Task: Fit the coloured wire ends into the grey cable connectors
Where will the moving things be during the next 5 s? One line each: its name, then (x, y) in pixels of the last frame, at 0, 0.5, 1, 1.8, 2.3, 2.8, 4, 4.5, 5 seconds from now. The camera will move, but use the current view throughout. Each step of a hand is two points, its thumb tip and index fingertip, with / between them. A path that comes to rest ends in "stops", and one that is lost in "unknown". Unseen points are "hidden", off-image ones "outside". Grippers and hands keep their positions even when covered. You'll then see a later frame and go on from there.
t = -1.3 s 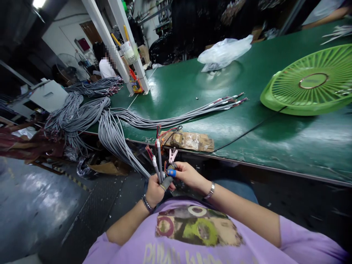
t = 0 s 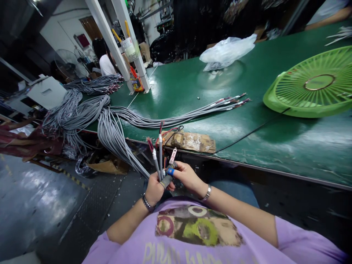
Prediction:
bunch of grey cables with coloured wire ends: (162, 173) (156, 172) (156, 172) (156, 172) (154, 171) (160, 168) stops
left hand: (174, 176)/(174, 182) (167, 172)/(169, 180) (167, 173)/(169, 179) (167, 173)/(169, 181) (164, 170)/(166, 176) (172, 172)/(171, 175) (173, 172)/(171, 177) (173, 168)/(172, 173) (173, 167)/(173, 172)
right hand: (167, 169)/(170, 172) (168, 169)/(170, 173) (173, 163)/(177, 168) (166, 171)/(170, 174) (168, 171)/(173, 174) (175, 154)/(170, 161) (179, 149)/(172, 157) (177, 150)/(171, 155) (177, 149)/(171, 153)

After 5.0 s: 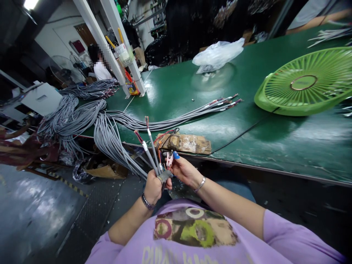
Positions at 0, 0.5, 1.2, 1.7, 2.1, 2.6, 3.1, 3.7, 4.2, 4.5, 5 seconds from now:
bunch of grey cables with coloured wire ends: (159, 171) (157, 173) (158, 172) (154, 173) (155, 172) (156, 174) (154, 176) (155, 174) (154, 175) stops
left hand: (170, 170)/(170, 176) (168, 172)/(169, 183) (169, 171)/(171, 180) (165, 173)/(167, 182) (166, 169)/(167, 176) (165, 171)/(167, 179) (164, 174)/(166, 180) (168, 173)/(167, 172) (167, 175)/(167, 174) (163, 176)/(161, 172) (163, 176)/(164, 175)
right hand: (173, 152)/(167, 156) (173, 154)/(169, 158) (172, 151)/(167, 157) (174, 153)/(168, 158) (173, 153)/(169, 156) (177, 154)/(171, 162) (170, 174)/(172, 177) (173, 151)/(167, 158) (176, 152)/(172, 161) (177, 161)/(174, 166) (177, 168)/(176, 171)

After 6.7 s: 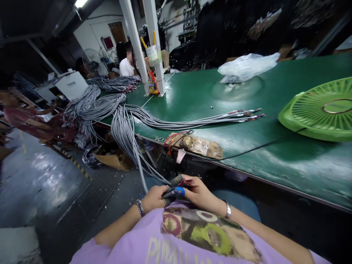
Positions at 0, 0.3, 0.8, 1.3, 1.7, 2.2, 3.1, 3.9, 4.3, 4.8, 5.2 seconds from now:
bunch of grey cables with coloured wire ends: (169, 191) (170, 189) (166, 179) (166, 176) (169, 177) (168, 180) (164, 176) (168, 173) (170, 176) (167, 175) (166, 174)
left hand: (170, 199)/(173, 199) (183, 196)/(182, 192) (173, 176)/(177, 173) (177, 176)/(177, 173) (180, 179)/(179, 185) (180, 183)/(179, 187) (175, 174)/(176, 178) (179, 174)/(180, 176) (182, 178)/(181, 183) (178, 176)/(179, 180) (175, 174)/(176, 178)
right hand: (176, 190)/(172, 189) (176, 194)/(172, 187) (176, 185)/(174, 180) (173, 180)/(175, 180) (178, 174)/(179, 177) (184, 170)/(181, 178) (177, 172)/(179, 175) (178, 167)/(180, 171) (176, 169)/(178, 173) (177, 167)/(179, 172) (177, 171)/(180, 175)

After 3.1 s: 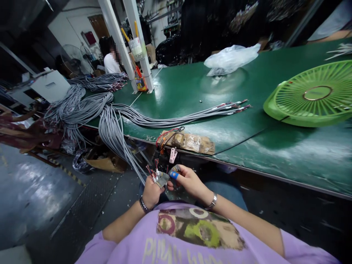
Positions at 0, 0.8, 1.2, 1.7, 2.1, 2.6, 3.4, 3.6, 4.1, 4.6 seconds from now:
bunch of grey cables with coloured wire ends: (157, 178) (161, 175) (163, 178) (160, 176) (159, 176) (160, 177) (158, 176) (158, 176) (157, 176) (162, 169)
left hand: (168, 174)/(170, 179) (172, 174)/(173, 176) (175, 178)/(175, 183) (171, 176)/(173, 180) (168, 174)/(170, 178) (169, 175)/(170, 178) (168, 173)/(169, 177) (167, 173)/(168, 178) (166, 173)/(166, 178) (170, 171)/(169, 176)
right hand: (169, 173)/(173, 175) (170, 168)/(173, 171) (169, 170)/(172, 174) (169, 168)/(172, 172) (170, 172)/(174, 175) (170, 171)/(172, 175) (169, 170)/(171, 173) (170, 172)/(172, 175) (176, 169)/(177, 176) (177, 152)/(174, 161)

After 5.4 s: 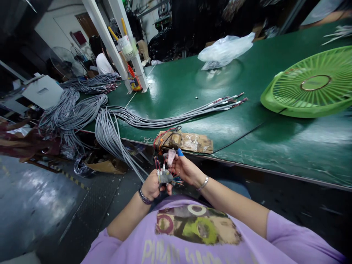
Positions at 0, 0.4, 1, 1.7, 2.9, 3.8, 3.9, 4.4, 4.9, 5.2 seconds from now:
bunch of grey cables with coloured wire ends: (162, 174) (160, 173) (162, 173) (160, 172) (158, 173) (162, 182) (163, 183) (158, 177) (161, 170) (162, 171)
left hand: (172, 176)/(170, 180) (170, 173)/(170, 179) (171, 173)/(172, 177) (169, 170)/(170, 174) (166, 170)/(168, 174) (174, 181)/(174, 187) (176, 184)/(175, 189) (167, 175)/(167, 178) (170, 169)/(171, 172) (172, 171)/(172, 176)
right hand: (176, 148)/(169, 157) (174, 152)/(170, 158) (175, 148)/(168, 156) (173, 152)/(168, 157) (176, 150)/(168, 156) (170, 176)/(170, 180) (169, 178)/(169, 181) (178, 157)/(174, 165) (174, 151)/(171, 160) (173, 151)/(172, 159)

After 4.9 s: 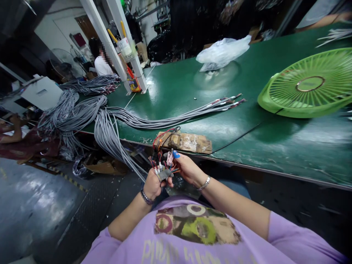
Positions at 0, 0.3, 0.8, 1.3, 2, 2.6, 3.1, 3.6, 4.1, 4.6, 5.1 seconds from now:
left hand: (170, 170)/(170, 172) (172, 171)/(171, 176) (170, 176)/(169, 180) (170, 170)/(170, 176) (166, 173)/(167, 178) (166, 170)/(169, 175) (167, 175)/(168, 179) (167, 171)/(169, 175) (167, 173)/(168, 178) (168, 170)/(168, 174) (169, 169)/(170, 175)

